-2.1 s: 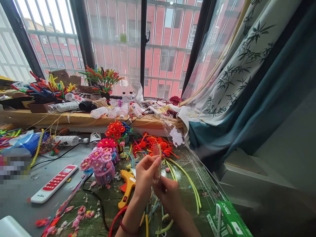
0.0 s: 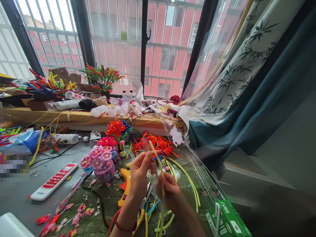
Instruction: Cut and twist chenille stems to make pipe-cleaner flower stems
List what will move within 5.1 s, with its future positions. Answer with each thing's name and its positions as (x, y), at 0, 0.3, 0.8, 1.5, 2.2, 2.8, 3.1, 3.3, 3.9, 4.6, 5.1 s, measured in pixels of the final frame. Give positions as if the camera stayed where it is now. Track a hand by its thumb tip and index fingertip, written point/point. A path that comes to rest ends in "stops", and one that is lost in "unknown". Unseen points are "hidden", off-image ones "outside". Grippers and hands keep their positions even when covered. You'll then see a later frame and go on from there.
long yellow-green pipe cleaner: (162, 183) (163, 184) (159, 185) (163, 186) (160, 184) (160, 183) (159, 184) (157, 185) (157, 184) stops
left hand: (151, 154)/(154, 163) (155, 154)/(157, 166) (156, 154)/(157, 167) (155, 154)/(160, 163) (155, 155)/(161, 160) (157, 157)/(160, 168) (155, 155)/(159, 165) (155, 155)/(160, 162) (156, 156)/(160, 165) (152, 155)/(156, 163) (153, 155)/(155, 165)
right hand: (161, 178)/(162, 185) (162, 177)/(163, 184) (159, 179)/(155, 184) (162, 179)/(162, 187) (158, 178)/(155, 184) (158, 178)/(156, 185) (157, 178)/(155, 185) (156, 179)/(155, 189) (156, 183)/(155, 193) (153, 185)/(150, 190) (154, 185)/(153, 191)

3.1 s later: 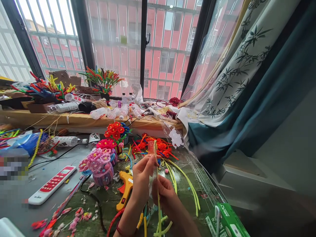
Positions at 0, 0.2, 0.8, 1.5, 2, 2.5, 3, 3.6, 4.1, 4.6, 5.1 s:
long yellow-green pipe cleaner: (158, 187) (156, 188) (155, 186) (152, 186) (154, 185) (157, 186) (155, 186) (154, 186) (154, 186) (155, 186) (150, 182)
left hand: (154, 157)/(158, 167) (154, 157)/(158, 164) (155, 158)/(158, 167) (151, 157)/(155, 166) (152, 157)/(154, 168) (152, 158)/(150, 172) (153, 159)/(149, 176) (153, 158)/(155, 171) (153, 157)/(152, 173) (153, 159)/(152, 171) (153, 151)/(152, 161)
right hand: (156, 181)/(154, 188) (155, 181)/(154, 191) (155, 185)/(154, 196) (152, 188)/(149, 192) (153, 188)/(152, 194) (158, 179)/(157, 187) (156, 183)/(155, 190) (155, 186)/(153, 193) (156, 186)/(153, 193) (156, 185)/(154, 191) (152, 176)/(150, 182)

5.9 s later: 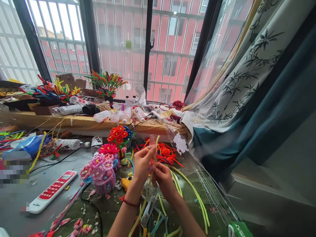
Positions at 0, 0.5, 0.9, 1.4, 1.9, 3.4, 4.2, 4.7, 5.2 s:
clear plastic ruler: (152, 172) (151, 172) (150, 171) (151, 172) (152, 172) (151, 170) (165, 178) stops
long yellow-green pipe cleaner: (150, 180) (151, 175) (152, 171) (153, 170) (154, 170) (154, 178) (169, 180) (170, 180) (172, 182)
left hand: (155, 149)/(153, 160) (154, 150)/(153, 160) (151, 147)/(151, 157) (154, 147)/(154, 154) (154, 147)/(154, 153) (156, 146)/(155, 156) (177, 159)/(173, 169) (178, 160)/(177, 168) (179, 160)/(177, 170)
right hand: (154, 167)/(152, 172) (154, 166)/(152, 171) (153, 168)/(151, 174) (153, 168)/(152, 175) (154, 167)/(152, 173) (157, 168)/(154, 175) (177, 153)/(174, 150) (177, 152)/(176, 153) (177, 153)/(175, 153)

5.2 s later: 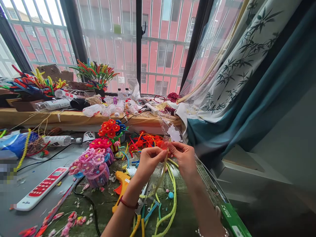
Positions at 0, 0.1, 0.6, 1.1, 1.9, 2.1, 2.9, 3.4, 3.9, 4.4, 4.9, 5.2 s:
clear plastic ruler: (157, 170) (157, 170) (160, 167) (161, 165) (163, 164) (163, 163) (163, 162) (163, 158) (156, 141) (155, 140) stops
long yellow-green pipe cleaner: (162, 172) (163, 173) (164, 169) (165, 167) (164, 167) (164, 166) (166, 166) (164, 161) (158, 148) stops
left hand: (170, 152)/(168, 161) (170, 152)/(167, 162) (175, 165)/(175, 170) (171, 173)/(172, 178) (170, 173)/(169, 180) (169, 171)/(169, 176) (169, 171)/(166, 177) (165, 166)/(165, 172) (160, 153)/(161, 157) (159, 151)/(159, 157) (160, 150)/(160, 157) (158, 149)/(159, 154)
right hand: (167, 144)/(166, 145) (168, 144)/(167, 145) (175, 141)/(173, 142) (178, 140)/(176, 141) (179, 138)/(177, 139) (180, 137)/(179, 138) (184, 137)/(183, 137) (182, 136)/(178, 136) (158, 148)/(157, 150) (157, 148)/(156, 149) stops

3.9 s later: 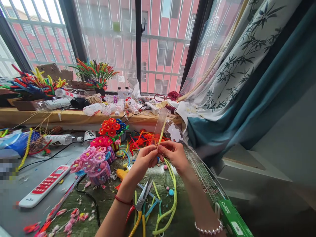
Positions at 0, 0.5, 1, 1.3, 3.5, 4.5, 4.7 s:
clear plastic ruler: (156, 140) (155, 138) (155, 139) (154, 137) (148, 163) (138, 170) (139, 169)
long yellow-green pipe cleaner: (159, 146) (157, 145) (158, 145) (157, 144) (147, 148) (139, 159) (140, 159)
yellow-handled scissors: (140, 207) (140, 207) (140, 207) (140, 207) (131, 195) (132, 189) (132, 189)
left hand: (160, 151)/(161, 155) (159, 149)/(159, 155) (160, 148)/(160, 155) (158, 147)/(159, 152) (139, 202)/(135, 198) (141, 195)/(137, 199) (142, 192)/(138, 202)
right hand: (158, 146)/(157, 148) (157, 146)/(156, 147) (159, 145)/(159, 147) (158, 144)/(157, 145) (152, 151)/(154, 154) (139, 162)/(145, 165) (141, 161)/(145, 165)

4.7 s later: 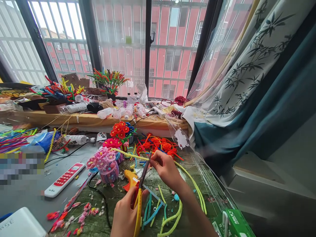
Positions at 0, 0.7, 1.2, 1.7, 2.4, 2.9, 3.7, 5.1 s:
clear plastic ruler: (146, 169) (148, 169) (149, 168) (153, 164) (159, 160) (155, 162) (156, 159) (160, 157)
long yellow-green pipe cleaner: (147, 159) (156, 161) (159, 157) (167, 162) (162, 146) (153, 150) (147, 139) (168, 140)
yellow-handled scissors: (140, 188) (150, 188) (151, 187) (143, 180) (136, 161) (130, 148) (125, 138) (145, 158)
left hand: (148, 190)/(144, 201) (157, 187)/(154, 207) (158, 187)/(154, 207) (148, 181)/(152, 195) (149, 161)/(145, 165) (146, 145)/(145, 152) (142, 136)/(139, 140) (152, 155)/(151, 161)
right hand: (149, 162)/(152, 165) (157, 163)/(159, 167) (157, 164)/(159, 167) (161, 151)/(158, 157) (173, 145)/(169, 145) (161, 153)/(160, 150) (173, 143)/(174, 144) (173, 142)/(173, 143)

